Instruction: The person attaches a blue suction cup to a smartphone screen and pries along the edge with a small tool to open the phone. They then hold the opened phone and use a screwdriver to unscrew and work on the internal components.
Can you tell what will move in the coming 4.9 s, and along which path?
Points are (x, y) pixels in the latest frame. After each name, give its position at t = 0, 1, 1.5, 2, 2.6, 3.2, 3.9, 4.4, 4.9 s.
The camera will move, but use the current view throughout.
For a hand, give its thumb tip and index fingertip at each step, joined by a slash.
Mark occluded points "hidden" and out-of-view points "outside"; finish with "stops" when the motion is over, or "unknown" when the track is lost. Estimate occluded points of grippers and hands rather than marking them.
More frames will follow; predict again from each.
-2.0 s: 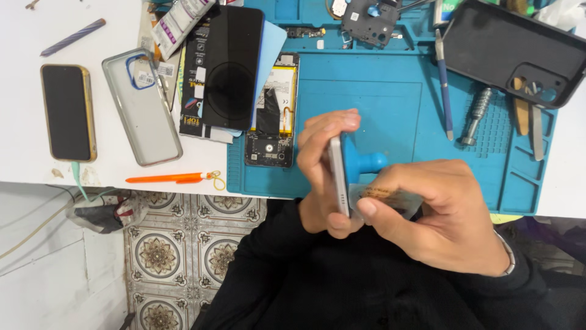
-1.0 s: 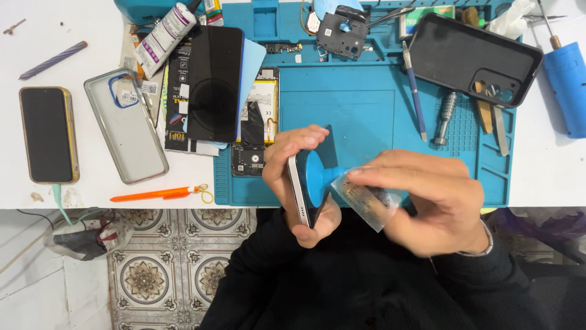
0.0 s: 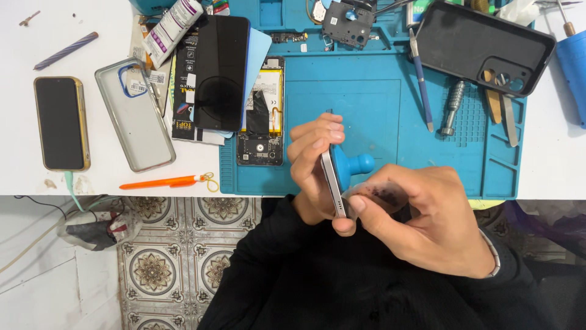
silver-edged smartphone: (333, 171) (334, 196) (329, 190) (321, 182) (328, 187) (342, 169) (350, 161) (342, 165) (345, 166)
blue suction cup: (349, 166) (349, 189) (345, 185) (335, 179) (348, 179) (360, 160) (368, 152) (362, 157) (364, 159)
thin translucent plastic pry card: (377, 195) (375, 230) (365, 234) (346, 259) (363, 210) (380, 194) (388, 183) (384, 195) (383, 204)
left hand: (349, 215)/(322, 138) (356, 226)/(327, 165) (357, 208)/(325, 162) (309, 234)/(306, 143) (339, 215)/(320, 150) (366, 155)/(335, 135) (374, 160)/(343, 128) (388, 154)/(340, 130) (377, 169)/(341, 131)
right hand: (357, 203)/(360, 203) (350, 229)/(353, 240) (341, 236)/(352, 241) (330, 257)/(337, 252) (346, 214)/(349, 222) (354, 191)/(360, 204) (363, 180)/(368, 191) (355, 196)/(370, 207) (354, 202)/(372, 211)

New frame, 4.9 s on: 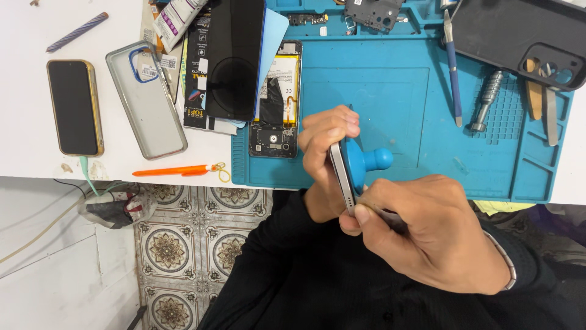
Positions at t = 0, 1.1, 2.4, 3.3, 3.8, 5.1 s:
silver-edged smartphone: (342, 170) (328, 139) (350, 154) (366, 154) (368, 146) (282, 132)
blue suction cup: (364, 161) (353, 130) (360, 163) (372, 164) (407, 117) (325, 143)
thin translucent plastic pry card: (385, 215) (369, 170) (410, 159) (417, 145) (454, 62) (398, 159)
left hand: (380, 173)/(338, 129) (330, 187)/(335, 116) (290, 148)/(380, 112) (328, 124)/(407, 118) (271, 80)/(385, 91) (204, 175)/(265, 90)
right hand: (351, 212)/(371, 223) (352, 178)/(378, 187) (396, 144)/(400, 137) (407, 138)/(411, 127) (442, 74)/(456, 67) (384, 155)/(384, 161)

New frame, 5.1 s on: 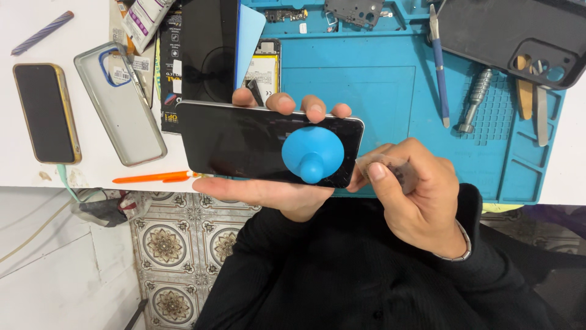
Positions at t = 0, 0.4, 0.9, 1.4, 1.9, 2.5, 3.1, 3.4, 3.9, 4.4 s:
silver-edged smartphone: (268, 145) (263, 156) (267, 172) (268, 164) (258, 150) (264, 145) (281, 134) (275, 152) (282, 177) (282, 181)
blue suction cup: (312, 155) (316, 162) (328, 163) (325, 160) (307, 148) (316, 147) (316, 145) (326, 156) (339, 162) (340, 158)
thin translucent plastic pry card: (386, 170) (385, 169) (386, 175) (391, 162) (376, 167) (394, 141) (421, 158) (401, 154) (403, 153) (399, 149)
left hand: (191, 189)/(247, 105) (195, 216)/(238, 114) (209, 246)/(245, 133) (207, 234)/(250, 130) (192, 214)/(239, 122) (198, 202)/(245, 109) (201, 160)/(264, 102) (214, 211)/(260, 126) (235, 253)/(273, 158) (238, 267)/(273, 162)
right hand: (372, 166)/(373, 172) (376, 162)/(376, 169) (365, 160)/(378, 166) (377, 155)/(374, 156) (354, 163)/(359, 171) (396, 143)/(389, 134) (400, 164)/(412, 127) (379, 149)/(378, 146) (380, 145)/(385, 144) (379, 138)/(383, 136)

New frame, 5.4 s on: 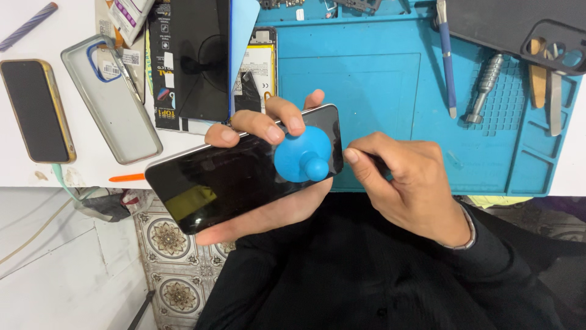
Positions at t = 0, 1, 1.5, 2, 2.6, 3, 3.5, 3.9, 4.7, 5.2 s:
silver-edged smartphone: (246, 171) (247, 174) (247, 173) (247, 176) (248, 174) (251, 162) (254, 156) (257, 163) (267, 143) (283, 124)
blue suction cup: (304, 156) (305, 157) (307, 156) (309, 159) (308, 160) (306, 158) (307, 156) (312, 157) (311, 149) (335, 139)
thin translucent plastic pry card: (375, 163) (372, 165) (370, 164) (371, 165) (373, 166) (378, 169) (384, 170) (384, 168) (391, 175) (432, 186)
left hand: (196, 251)/(227, 139) (199, 257)/(230, 142) (202, 257)/(229, 137) (200, 259)/(232, 137) (197, 250)/(231, 139) (192, 228)/(232, 129) (188, 215)/(238, 125) (194, 227)/(239, 131) (190, 186)/(253, 110) (204, 157)/(297, 107)
right hand: (347, 153)/(352, 157) (348, 152)/(352, 156) (347, 149)/(351, 156) (349, 151)/(352, 156) (352, 152)/(353, 158) (362, 160)/(357, 168) (370, 164)/(357, 170) (370, 160)/(359, 166) (372, 167)/(363, 169) (382, 170)/(428, 182)

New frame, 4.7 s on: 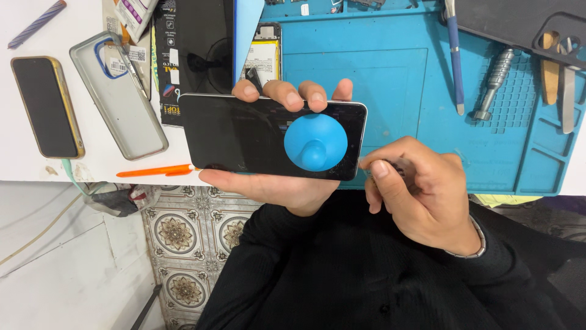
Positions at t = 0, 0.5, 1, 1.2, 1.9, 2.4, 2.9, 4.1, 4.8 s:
silver-edged smartphone: (271, 137) (287, 117) (296, 112) (288, 113) (309, 98) (314, 96) (316, 100) (327, 153) (314, 153)
blue suction cup: (315, 143) (339, 133) (361, 136) (366, 141) (360, 145) (360, 151) (361, 146) (345, 143) (329, 158)
thin translucent plastic pry card: (396, 170) (437, 181) (396, 149) (405, 153) hidden hidden (394, 162) hidden hidden
left hand: (195, 179)/(257, 103) (208, 150)/(301, 100) (224, 135)/(315, 83) (215, 138)/(309, 94) (322, 101)/(345, 52) (339, 100)/(350, 53) (285, 93)/(348, 57) (296, 204)/(345, 101) (307, 207)/(339, 109)
right hand: (377, 161)/(368, 163) (387, 164)/(433, 177) (355, 146)/(388, 131) (356, 146)/(388, 134) (350, 140)/(383, 137) (359, 138)/(373, 140) (360, 174)/(378, 133) (353, 145)/(375, 146) (333, 145)/(350, 160)

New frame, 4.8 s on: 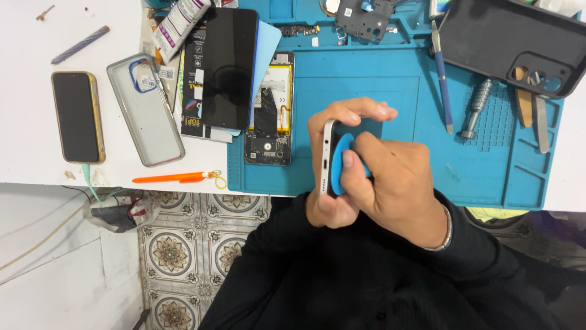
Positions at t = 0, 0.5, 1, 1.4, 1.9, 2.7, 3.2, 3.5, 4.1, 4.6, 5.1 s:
silver-edged smartphone: (332, 156) (352, 183) (347, 188) (330, 183) (321, 180) (353, 133) (337, 112) (326, 123) stops
blue suction cup: (343, 164) (368, 183) (363, 189) (353, 186) (346, 174) (378, 166) (375, 162) (354, 166) stops
thin translucent plastic pry card: hidden hidden hidden (375, 204) (366, 195) hidden hidden hidden (366, 190) (367, 192) (366, 186)
left hand: (326, 204)/(354, 119) (356, 227)/(362, 140) (334, 244)/(358, 146) (314, 241)/(348, 145) (315, 223)/(331, 141) (352, 210)/(361, 121) (356, 135)/(353, 96) (335, 133)/(344, 98) (332, 131)/(342, 103) (331, 133)/(348, 108) (328, 135)/(347, 107)
right hand: (348, 153)/(362, 166) (380, 169)/(378, 182) (372, 179)/(378, 187) (343, 211)/(369, 186) (331, 192)/(365, 172) (370, 156)/(376, 144) (369, 159)/(379, 143) (359, 143)/(363, 155) (364, 142)/(352, 152) (364, 140)/(351, 151) (365, 140)/(356, 157)

